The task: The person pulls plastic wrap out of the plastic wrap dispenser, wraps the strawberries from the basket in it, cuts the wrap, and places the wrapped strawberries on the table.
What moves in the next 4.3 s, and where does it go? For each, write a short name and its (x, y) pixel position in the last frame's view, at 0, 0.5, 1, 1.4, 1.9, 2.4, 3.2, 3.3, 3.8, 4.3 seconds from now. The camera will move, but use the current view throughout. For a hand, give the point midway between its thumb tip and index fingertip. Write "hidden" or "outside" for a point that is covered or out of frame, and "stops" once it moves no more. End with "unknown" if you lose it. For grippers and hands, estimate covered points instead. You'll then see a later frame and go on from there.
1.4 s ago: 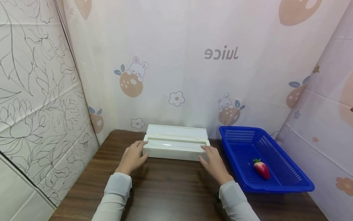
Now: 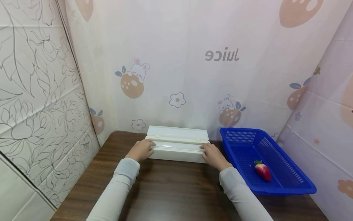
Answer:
left hand: (159, 148) (158, 148) (158, 147) (157, 145) (158, 144) (157, 142) (159, 145) (159, 144) (159, 143) (158, 140)
right hand: (207, 151) (207, 153) (207, 151) (208, 151) (209, 150) (209, 149) (208, 149) (208, 149) (209, 147) (210, 144)

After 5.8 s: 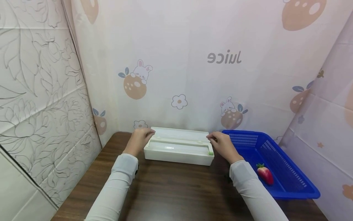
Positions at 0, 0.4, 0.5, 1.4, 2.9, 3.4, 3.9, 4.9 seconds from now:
clear plastic wrap sheet: (180, 140) (180, 139) (180, 139) (180, 137) (180, 135) (180, 133) (181, 131) (182, 129)
left hand: (159, 134) (159, 132) (159, 132) (158, 129) (158, 125) (158, 122) (158, 119) unknown
right hand: (214, 139) (215, 137) (215, 137) (217, 134) (219, 129) (219, 126) (221, 124) (223, 120)

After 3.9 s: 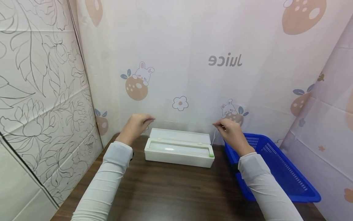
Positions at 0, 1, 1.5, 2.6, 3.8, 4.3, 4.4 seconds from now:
clear plastic wrap sheet: (181, 132) (183, 130) (182, 129) (183, 125) (183, 121) stops
right hand: (221, 126) (223, 122) (224, 120) (226, 114) (228, 108) (229, 105) (229, 105)

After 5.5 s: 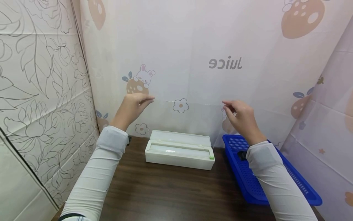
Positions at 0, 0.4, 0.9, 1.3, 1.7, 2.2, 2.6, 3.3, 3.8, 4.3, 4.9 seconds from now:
clear plastic wrap sheet: (183, 122) (183, 123) (183, 126) (184, 129) (184, 136) (182, 148) (181, 161) (181, 177) (180, 184) (179, 190) (178, 192)
left hand: (158, 99) (156, 103) (154, 108) (152, 115) (151, 124) (148, 141) (150, 158) (154, 181) (151, 198) (149, 207) (145, 214)
right hand: (230, 105) (231, 112) (231, 114) (233, 120) (234, 128) (232, 145) (228, 159) (223, 187) (221, 208) (220, 217) outside

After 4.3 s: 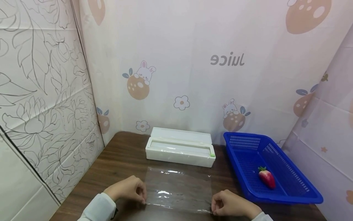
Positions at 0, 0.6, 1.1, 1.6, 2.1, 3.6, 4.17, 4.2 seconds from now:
left hand: (149, 204) (145, 211) (145, 209) (150, 192) (152, 185) (148, 174) (145, 173) (145, 173)
right hand: (220, 215) (217, 220) outside (216, 217) (215, 205) (241, 173) (254, 169) (255, 169)

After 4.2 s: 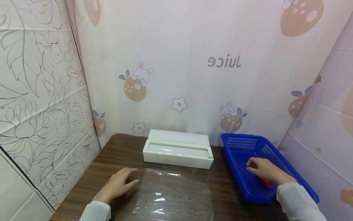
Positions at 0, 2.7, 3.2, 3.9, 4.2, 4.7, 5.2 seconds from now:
red strawberry: (266, 182) hidden (262, 176) (258, 170) (255, 166) (250, 159) (241, 161)
left hand: (142, 176) (150, 178) (148, 178) (144, 175) (142, 174) (141, 175) (144, 177)

